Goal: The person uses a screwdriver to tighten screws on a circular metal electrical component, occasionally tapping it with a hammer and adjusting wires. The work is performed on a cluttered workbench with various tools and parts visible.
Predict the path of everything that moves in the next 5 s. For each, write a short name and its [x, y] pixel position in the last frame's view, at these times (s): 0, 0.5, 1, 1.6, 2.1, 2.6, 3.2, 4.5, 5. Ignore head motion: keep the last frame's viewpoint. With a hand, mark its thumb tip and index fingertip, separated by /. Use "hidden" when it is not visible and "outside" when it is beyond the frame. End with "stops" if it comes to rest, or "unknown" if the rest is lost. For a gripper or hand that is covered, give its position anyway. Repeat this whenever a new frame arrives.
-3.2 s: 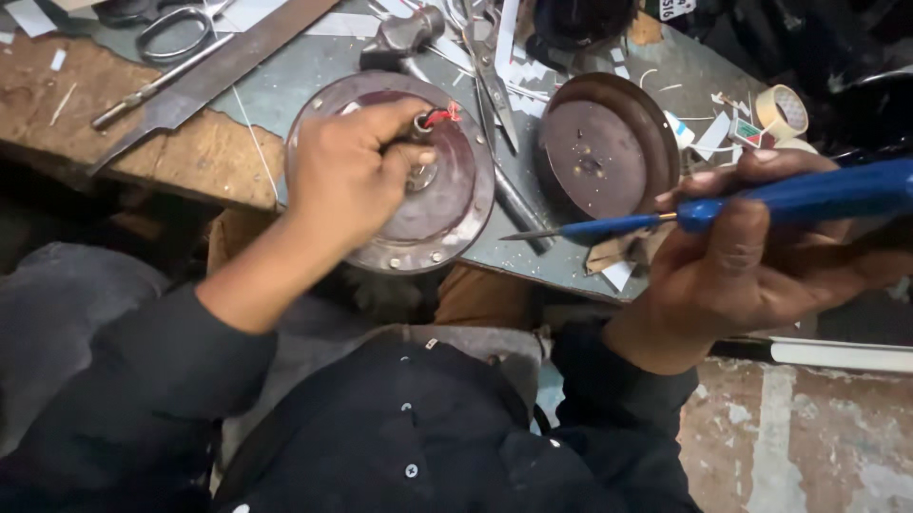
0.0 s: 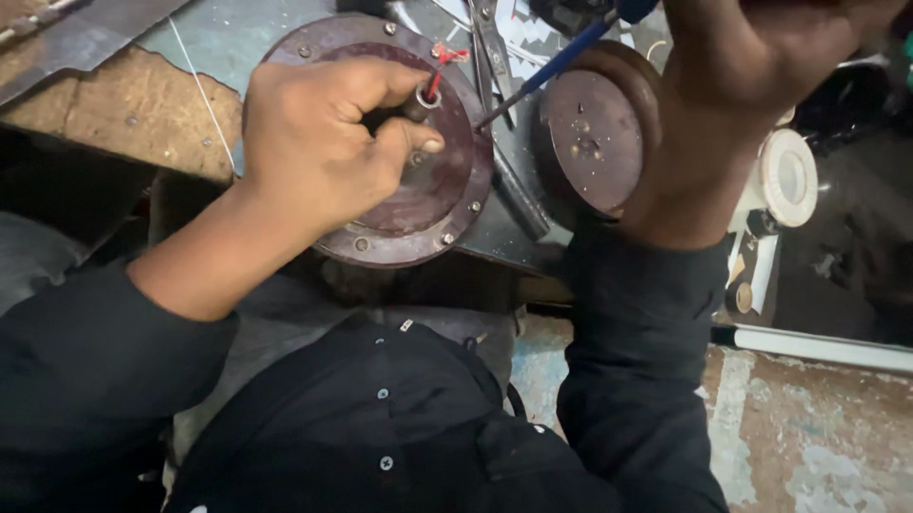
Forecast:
round maroon fan motor: [371, 143] [370, 142] [374, 139] [386, 142] [390, 146] [379, 143] [369, 145] [372, 138] [385, 144]
blue screwdriver: hidden [647, 47] [649, 60] [690, 151] [694, 153] [700, 201] [657, 167] [613, 280] [647, 291]
left hand: [418, 116]/[422, 82] [420, 129]/[436, 94] [426, 136]/[424, 88] [446, 154]/[475, 121] [445, 169]/[492, 125] [445, 157]/[464, 130] [407, 289]/[336, 167] [445, 271]/[459, 182] [458, 211]/[462, 171]

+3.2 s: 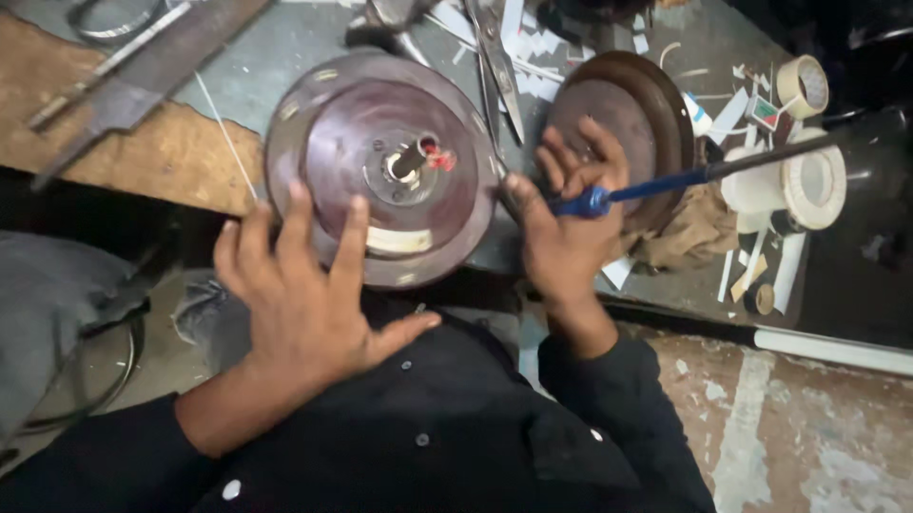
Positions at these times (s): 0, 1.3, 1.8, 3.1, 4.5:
round maroon fan motor: [382, 171] [385, 167] [398, 171] [417, 167] [413, 166]
blue screwdriver: [671, 182] [605, 283] [630, 293] [687, 292] [702, 282]
left hand: [423, 306]/[352, 199] [458, 292]/[470, 206] [469, 237]/[472, 196] [467, 217]/[454, 178] [470, 215]/[457, 177]
right hand: [512, 205]/[558, 202] [714, 362]/[644, 300] [792, 394]/[680, 307] [746, 330]/[769, 304] [791, 341]/[815, 301]

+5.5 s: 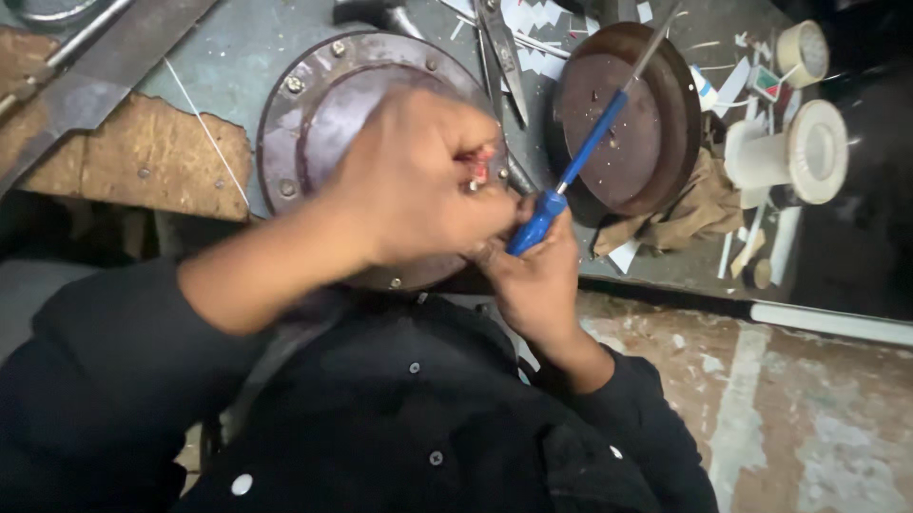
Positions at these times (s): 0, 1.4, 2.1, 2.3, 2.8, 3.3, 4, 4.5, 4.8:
round maroon fan motor: [382, 161] [437, 158] [304, 88] [304, 84] [283, 85] [305, 75] [324, 78] [336, 88] [327, 93]
blue screwdriver: [592, 143] outside [488, 31] [496, 37] stops
metal ball-peen hammer: [506, 164] [506, 164] [506, 164] [477, 111] [620, 132] [658, 265] [583, 242] [534, 167] [650, 151]
left hand: [499, 199]/[448, 181] [419, 275]/[371, 113] [222, 158]/[251, 87] [226, 163]/[252, 89] [268, 181]/[250, 95] [311, 172]/[276, 92] [321, 182]/[293, 99] [332, 187]/[310, 116] [243, 184]/[274, 103]
right hand: [468, 244]/[516, 217] [507, 167]/[584, 73] [478, 122]/[505, 68] [475, 117]/[501, 91] [557, 182]/[566, 152] [563, 278]/[548, 264] [530, 246]/[535, 240] [536, 224]/[545, 219] [579, 180]/[594, 188]

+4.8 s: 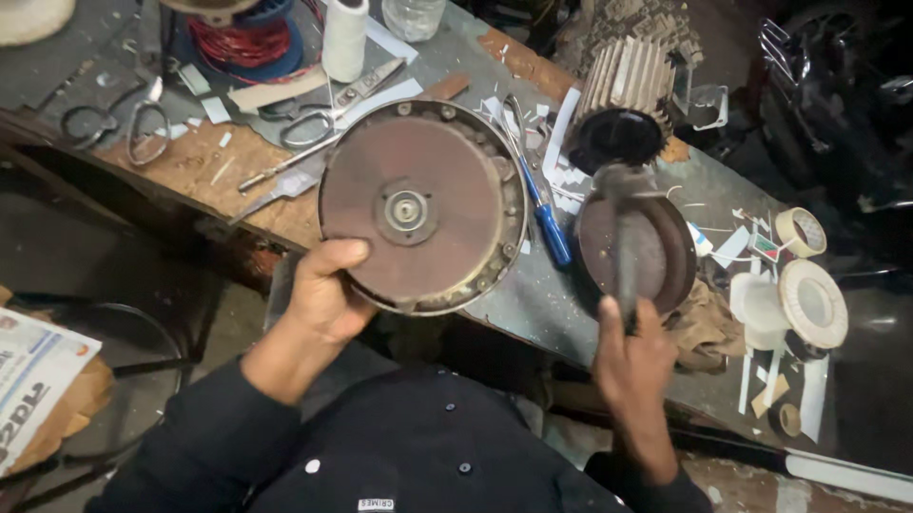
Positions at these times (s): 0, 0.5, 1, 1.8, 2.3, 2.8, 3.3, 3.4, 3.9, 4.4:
round maroon fan motor: [422, 207] [410, 249] [423, 304] [439, 296] [434, 258] [470, 284] [509, 257] [513, 260] [515, 264] [484, 281]
metal ball-peen hammer: [626, 256] [572, 233] [492, 197] stops
left hand: [358, 250]/[387, 210] [316, 290]/[381, 222] [325, 313]/[409, 281] [333, 314]/[410, 281] [365, 328]/[388, 249] [439, 353]/[418, 248] [489, 313]/[452, 210] [485, 310]/[461, 211] [489, 309]/[465, 221] [456, 332]/[453, 271]
right hand: [595, 294]/[610, 306] [474, 292]/[496, 264] [473, 325]/[453, 281] [522, 295]/[527, 258] [548, 290]/[542, 230] [616, 244]/[540, 221] [661, 237]/[592, 198] [653, 254]/[593, 200] [666, 254]/[584, 193] [636, 270]/[558, 222]

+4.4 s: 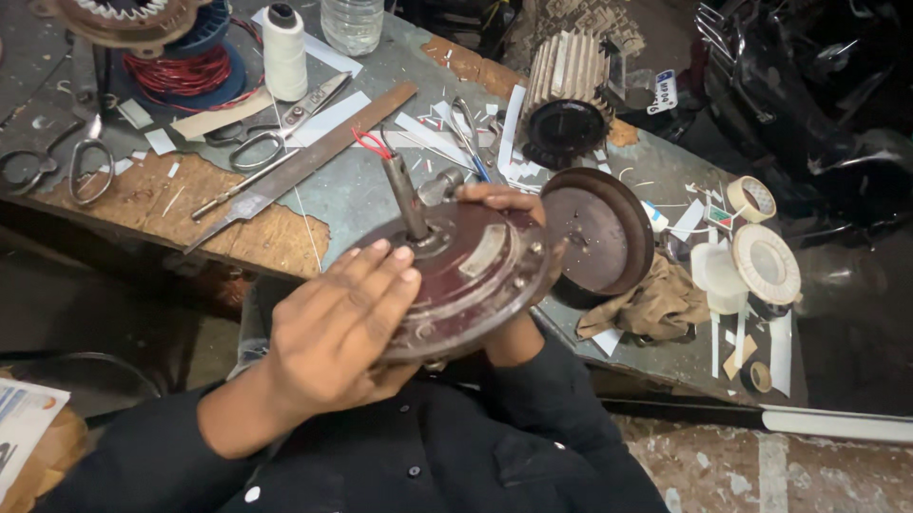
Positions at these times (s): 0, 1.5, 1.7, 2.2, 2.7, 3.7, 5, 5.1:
round maroon fan motor: [445, 278] [370, 302] [370, 302] [371, 300] [372, 300] [378, 273] stops
blue screwdriver: [474, 154] [474, 154] [474, 154] [474, 154] [477, 179] [608, 149] [545, 186] [533, 188]
left hand: [422, 330]/[409, 270] [370, 365]/[381, 337] [368, 366]/[381, 336] [369, 367]/[384, 339] [368, 363]/[383, 336] [390, 335]/[398, 305] stops
right hand: [589, 251]/[513, 214] [445, 276]/[445, 264] [446, 271]/[455, 255] [452, 273]/[453, 257] [515, 234]/[524, 225] [655, 225]/[663, 202] [617, 174]/[607, 148] [593, 187]/[594, 150]

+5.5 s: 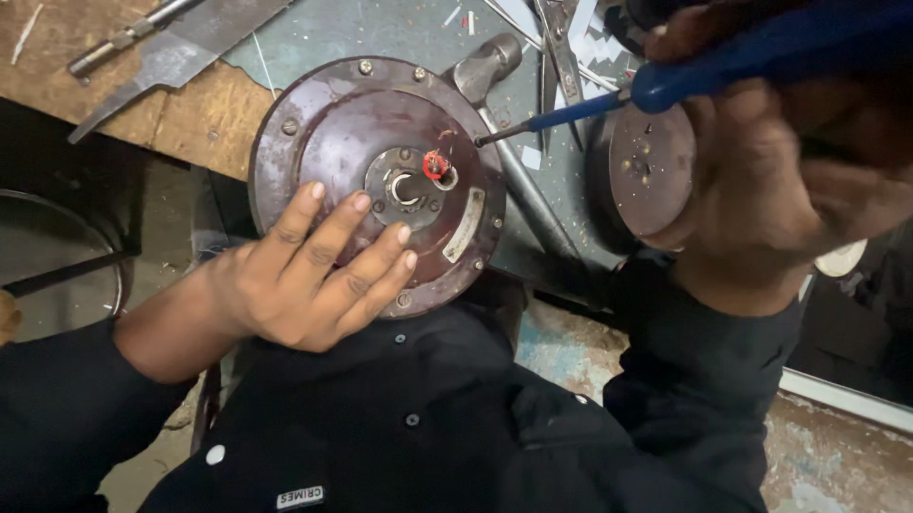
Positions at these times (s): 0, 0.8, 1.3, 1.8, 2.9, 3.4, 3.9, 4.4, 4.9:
round maroon fan motor: [377, 187] [377, 187] [373, 188] [372, 188] [372, 188] [374, 187] [374, 187] [373, 187] [401, 186]
blue screwdriver: [642, 91] [632, 66] [626, 67] [610, 73] [621, 60] [612, 65] [616, 82] [590, 62] [728, 153]
left hand: [390, 272]/[403, 242] [384, 272]/[399, 241] [375, 270]/[392, 243] [377, 269]/[391, 245] [375, 267]/[391, 242] [373, 265]/[393, 241] [381, 262]/[396, 237] [379, 264]/[393, 239] [419, 267]/[437, 234]
right hand: [713, 90]/[800, 49] [706, 47]/outside [742, 8]/outside [648, 77]/outside [726, 24]/outside [693, 30]/outside [686, 45]/outside [710, 37]/outside [904, 167]/[892, 143]

